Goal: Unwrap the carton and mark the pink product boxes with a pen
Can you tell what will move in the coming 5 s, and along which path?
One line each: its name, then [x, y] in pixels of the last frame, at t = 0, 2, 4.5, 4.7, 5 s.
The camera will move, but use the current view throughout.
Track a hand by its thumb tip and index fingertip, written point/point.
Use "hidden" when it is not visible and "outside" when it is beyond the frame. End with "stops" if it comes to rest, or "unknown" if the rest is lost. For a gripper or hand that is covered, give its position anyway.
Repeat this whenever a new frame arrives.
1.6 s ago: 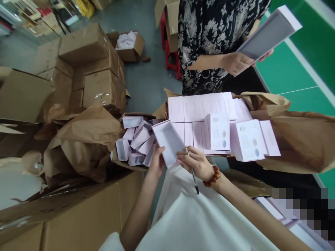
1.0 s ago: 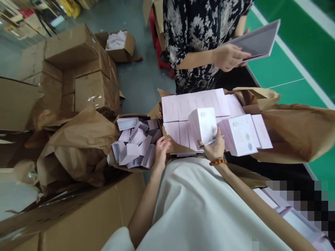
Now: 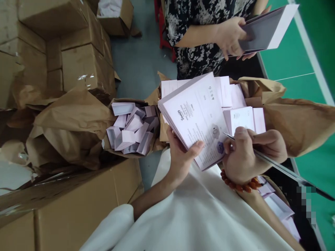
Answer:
pen with black tip: [277, 166] hidden [215, 180] [196, 175] [176, 167]
pink product box: [196, 121] hidden [177, 144] [175, 134] [167, 135]

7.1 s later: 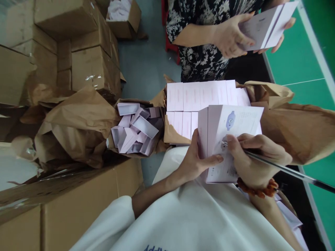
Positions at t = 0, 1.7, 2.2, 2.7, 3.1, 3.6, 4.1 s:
pen with black tip: [283, 168] hidden hidden [196, 156] [201, 143] [212, 144] [252, 147]
pink product box: [228, 143] [220, 157] [192, 142] [143, 133] [143, 126] stops
pink product box: hidden hidden hidden [193, 114] [193, 114] [191, 113] [205, 131]
left hand: [228, 156]/[211, 131] [183, 128]/[198, 133] [177, 134]/[196, 137] [138, 136]/[142, 135] [130, 119]/[132, 121] [186, 125]/[177, 119] [206, 138]/[194, 126]

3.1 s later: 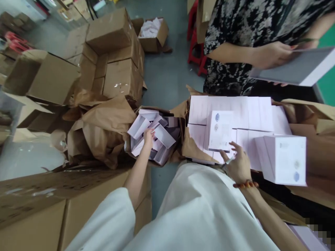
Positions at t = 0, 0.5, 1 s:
pen with black tip: [227, 163] [249, 171] outside
pink product box: [220, 130] [219, 129] [254, 160]
left hand: [151, 126]/[153, 128] [212, 142]/[199, 132] [248, 166]/[224, 145]
right hand: [219, 149]/[227, 144] [207, 143]/[227, 133] outside/[254, 156]

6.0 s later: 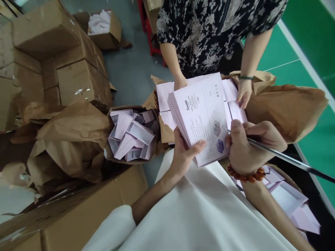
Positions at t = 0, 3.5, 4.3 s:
pen with black tip: [277, 158] hidden [239, 136]
pink product box: [200, 120] hidden [126, 153]
pink product box: hidden [198, 105] [196, 129]
right hand: [229, 123]/[247, 145] [189, 119]/[205, 108] [213, 123]/[198, 126]

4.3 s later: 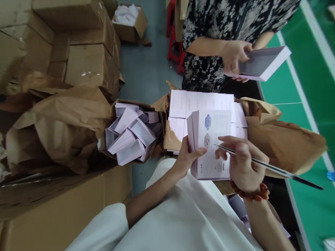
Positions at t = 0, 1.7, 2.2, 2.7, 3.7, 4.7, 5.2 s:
pen with black tip: [268, 167] [283, 177] [276, 191] [269, 206] [204, 138] [260, 188] [279, 189]
pink product box: [210, 144] [226, 151] [218, 173] [202, 159] [143, 119] [151, 115] [151, 115]
pink product box: hidden hidden hidden hidden [204, 119] [199, 138] [225, 155]
left hand: [211, 147]/[196, 138] [232, 160]/[208, 142] [213, 164]/[210, 158] [171, 131]/[183, 131] [138, 120]/[143, 123] [205, 147]/[186, 131] [232, 174]/[209, 147]
right hand: [238, 145]/[219, 144] [227, 146]/[239, 163] unknown

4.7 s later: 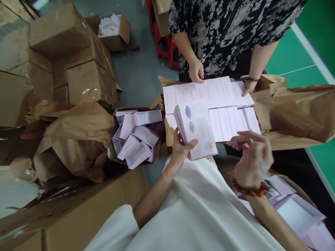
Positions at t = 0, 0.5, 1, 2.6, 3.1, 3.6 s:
pen with black tip: [263, 169] [280, 167] [279, 170] [294, 144] [272, 171] [240, 173]
pink product box: [196, 130] [223, 142] [225, 143] [225, 163] [201, 145] [199, 134]
left hand: [201, 138]/[183, 126] [230, 160]/[207, 137] [231, 163]/[208, 138] [216, 153]/[221, 152] [167, 126]/[179, 125] [181, 134]/[187, 131]
right hand: [251, 142]/[231, 136] [224, 141]/[241, 156] [226, 140]/[239, 156] [258, 123]/[249, 136] [241, 148]/[233, 154] [219, 149]/[212, 152]

